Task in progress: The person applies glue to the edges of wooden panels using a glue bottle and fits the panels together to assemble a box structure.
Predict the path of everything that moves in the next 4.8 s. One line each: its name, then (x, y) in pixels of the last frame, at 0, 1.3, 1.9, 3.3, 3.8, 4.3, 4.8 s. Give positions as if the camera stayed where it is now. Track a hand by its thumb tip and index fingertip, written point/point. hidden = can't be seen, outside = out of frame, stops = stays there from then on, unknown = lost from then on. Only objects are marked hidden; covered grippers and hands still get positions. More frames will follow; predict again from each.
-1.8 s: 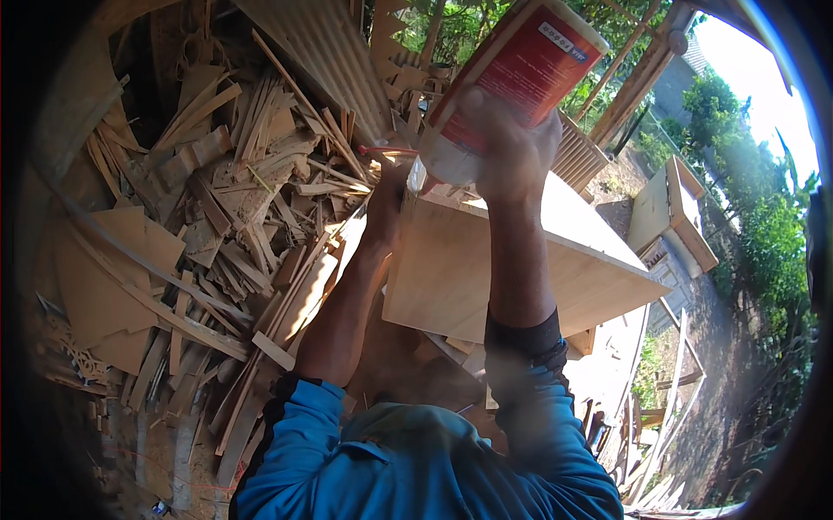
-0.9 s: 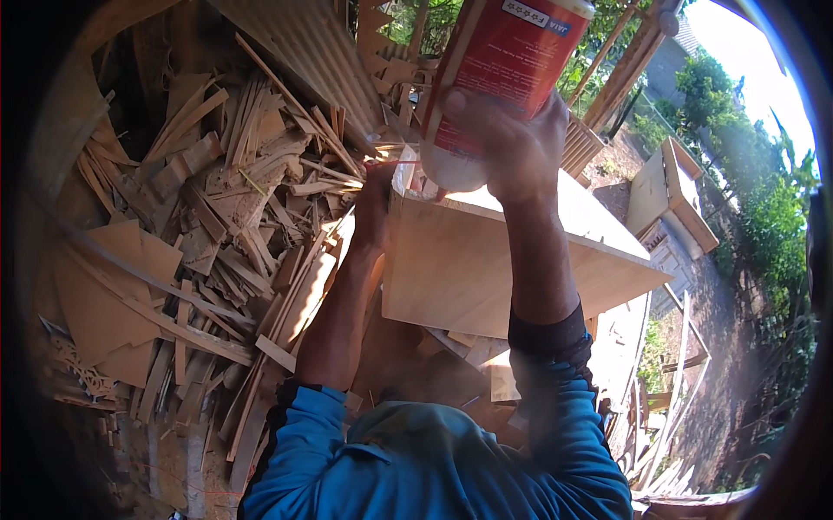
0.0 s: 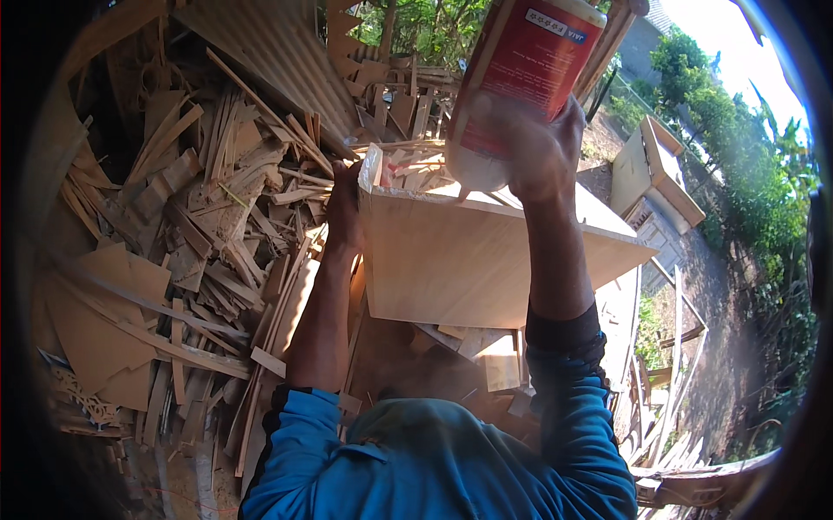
glue bottle with red label: (521, 84) (615, 136) (648, 156) (701, 191) (705, 199) (711, 204) (687, 192)
large wooden panel with side rail: (475, 260) (481, 267) (484, 264) (509, 268) (503, 268) (501, 267) (495, 268)
left hand: (333, 162)/(384, 167) (322, 164)/(379, 162) (327, 212)/(367, 158) (330, 204)/(347, 159) (324, 200)/(339, 158) (320, 203)/(338, 156) (315, 200)/(337, 159)
right hand: (486, 102)/(490, 77) (583, 146)/(587, 126) (630, 160)/(631, 140) (692, 192)/(694, 180) (698, 200)/(703, 187) (704, 204)/(707, 191) (679, 192)/(682, 181)

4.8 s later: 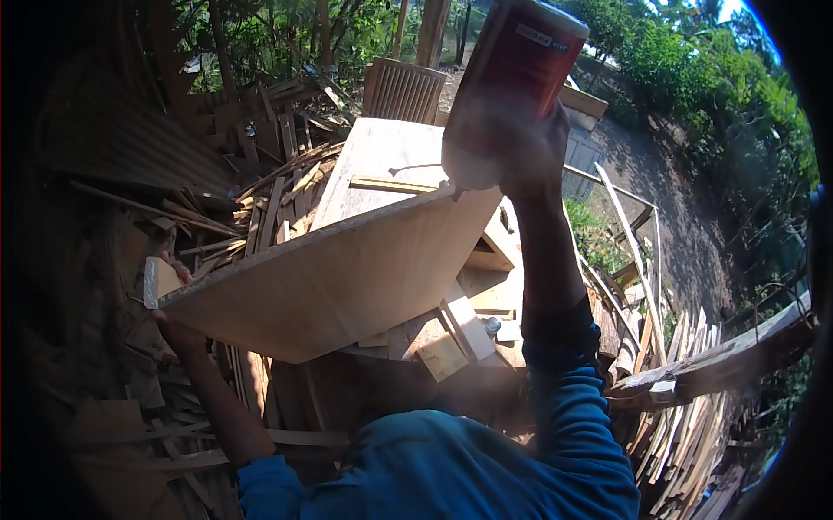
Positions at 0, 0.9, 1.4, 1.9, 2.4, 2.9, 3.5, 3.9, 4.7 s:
glue bottle with red label: (512, 94) (518, 88) (430, 86) (418, 86) (315, 103) (252, 128) (197, 152) (174, 156) (218, 134)
large wooden panel with side rail: (351, 279) (350, 277) (331, 284) (326, 285) (320, 294) (312, 296) (290, 304) (281, 308) (311, 291)
left hand: (153, 313)/(165, 257) (156, 317)/(171, 255) (159, 311)/(170, 255) (160, 314)/(169, 254) (165, 300)/(179, 253) (179, 293)/(180, 255) (168, 311)/(183, 257) (172, 322)/(193, 267) (163, 320)/(181, 260)
right hand: (496, 100)/(500, 83) (510, 95)/(509, 76) (401, 101)/(417, 78) (400, 93)/(407, 74) (278, 145)/(290, 104) (206, 167)/(226, 119) (143, 212)/(170, 150) (128, 218)/(150, 162) (131, 184)/(165, 135)

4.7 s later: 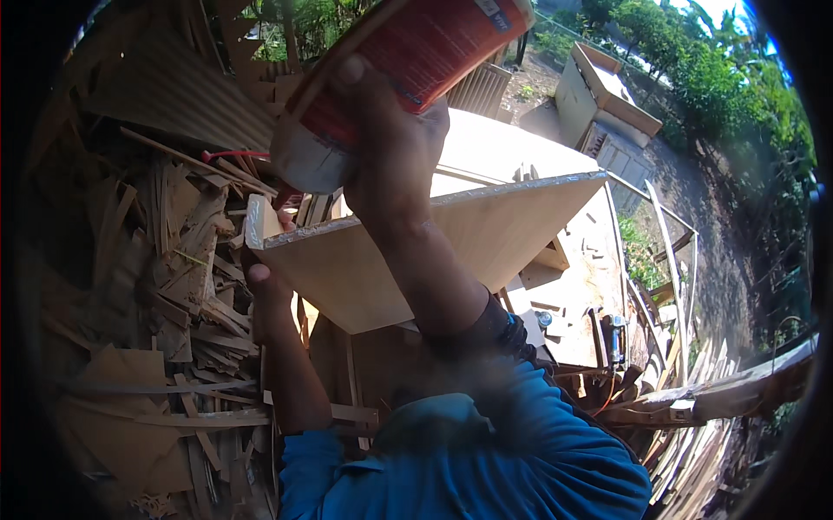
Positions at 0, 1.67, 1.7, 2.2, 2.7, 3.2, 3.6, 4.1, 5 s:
glue bottle with red label: (397, 78) (606, 341) (608, 340) (600, 340) stops
large wooden panel with side rail: (423, 253) (507, 233) (507, 236) (491, 239) (404, 249) (444, 248) (442, 260) (427, 255) (421, 248)
long narrow wooden strip: (523, 309) (523, 309) (523, 309) (523, 309) (527, 261) (623, 278) (687, 244) (406, 172) (399, 192)
left hand: (256, 263)/(271, 207) (482, 196)/(491, 158) (479, 197)/(489, 160) (443, 222)/(462, 156) (175, 278)/(121, 246) (216, 260)/(224, 202) (254, 224)/(246, 189) (236, 203)/(253, 160) (286, 204)/(282, 164)
right hand: (319, 88)/(351, 57) (600, 347)/(594, 339) (600, 347)/(594, 339) (573, 348)/(558, 347) (514, 320)/(524, 296) (603, 351)/(587, 327) (672, 290)/(679, 240) (585, 217)/(547, 169) (584, 199)/(553, 176)

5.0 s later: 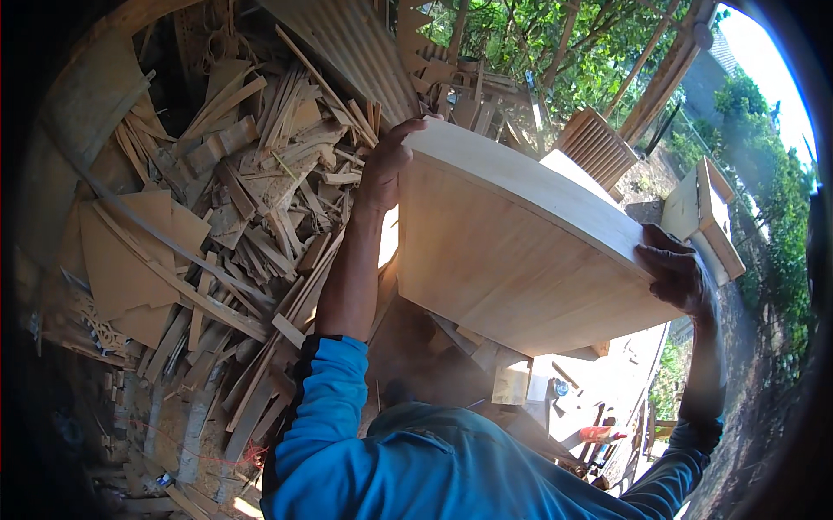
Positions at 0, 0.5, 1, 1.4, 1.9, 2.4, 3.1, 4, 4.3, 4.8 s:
large wooden panel with side rail: (514, 253) (495, 261) (521, 266) (562, 285) (587, 334) (596, 346) (560, 316) (532, 313) (533, 304) (532, 293)
long narrow wooden strip: (540, 185) (544, 192) (569, 195) (610, 221) (651, 296) (648, 305) (613, 279) (606, 261) (603, 257) (602, 251)
left hand: (423, 155)/(434, 124) (414, 157)/(423, 141) (389, 121)/(406, 115) (412, 79)/(432, 79) (512, 161)/(520, 157) (448, 158)/(461, 150) (519, 219)/(504, 199) (526, 255)/(532, 215) (527, 256)/(534, 219) (529, 247)/(538, 213)
right hand: (658, 284)/(643, 251) (544, 235)/(523, 190) (725, 357)/(718, 333) (664, 341)/(664, 330) (670, 410)/(673, 400) (669, 399)/(668, 385) (636, 329)/(672, 288) (569, 281)/(549, 231) (567, 281)/(549, 228) (569, 278)/(550, 224)

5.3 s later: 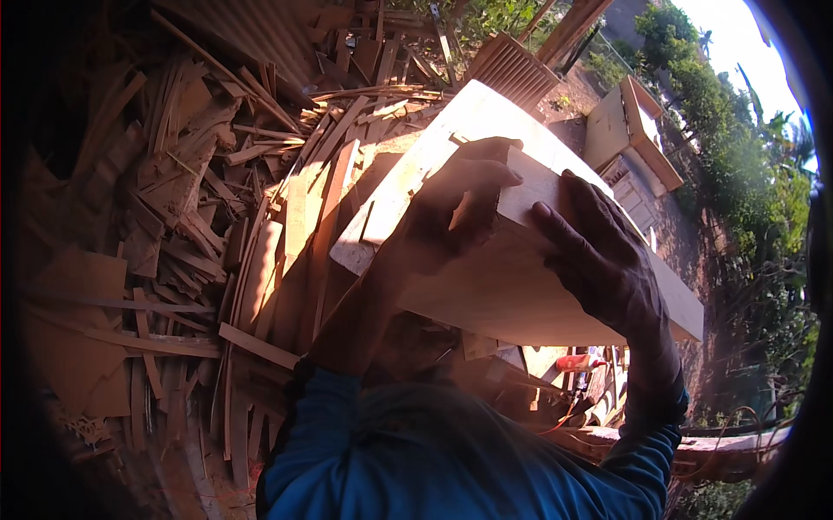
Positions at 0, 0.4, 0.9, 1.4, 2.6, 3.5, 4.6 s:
long narrow wooden strip: (614, 240) (617, 250) (633, 265) (634, 258) (636, 256) (634, 254) (624, 243)
left hand: (492, 224)/(507, 177) (491, 229)/(506, 178) (489, 212)/(495, 170) (489, 210)/(486, 164) (495, 219)/(492, 164) (505, 245)/(499, 186) (496, 172)/(494, 166)
right hand: (553, 262)/(537, 209) (547, 261)/(534, 211) (531, 238)/(516, 191) (523, 228)/(511, 189) (524, 238)/(518, 191) (536, 260)/(541, 195) (545, 251)/(548, 191)

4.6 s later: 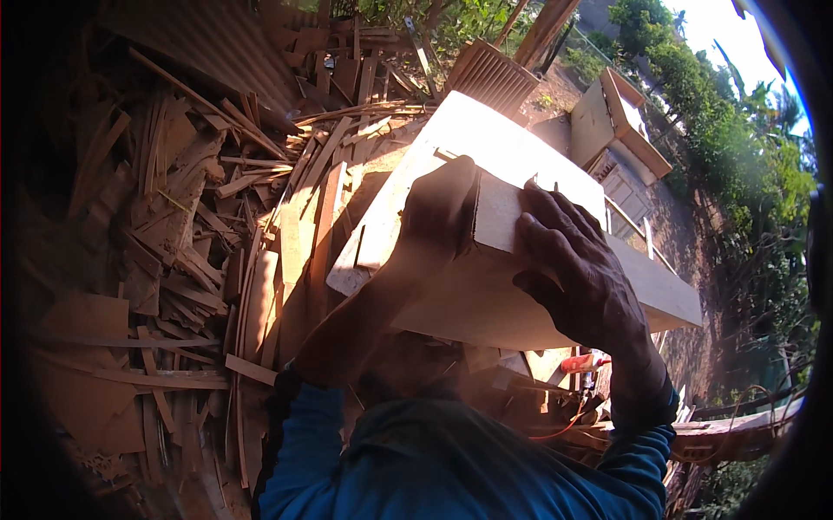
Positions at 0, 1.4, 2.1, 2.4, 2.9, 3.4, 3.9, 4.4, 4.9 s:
large wooden panel with side rail: (495, 305) (502, 319) (504, 321) (505, 316) (507, 315) (508, 318) (503, 310) (507, 309) (553, 324)
long narrow wooden strip: (609, 257) (621, 266) (623, 271) (624, 267) (624, 267) (623, 270) (617, 264) (620, 265) (614, 270)
left hand: (475, 198)/(473, 191) (474, 204)/(479, 191) (468, 185)/(495, 186) (471, 181)/(489, 182) (501, 243)/(474, 151) (494, 262)/(483, 173) (486, 270)/(487, 191) (489, 269)/(480, 191) (525, 291)/(530, 258)
right hand: (529, 276)/(526, 219) (526, 276)/(518, 240) (520, 271)/(515, 230) (521, 266)/(517, 228) (520, 263)/(516, 234) (527, 271)/(519, 250) (528, 275)/(521, 251) (527, 287)/(515, 243) (571, 291)/(569, 266)

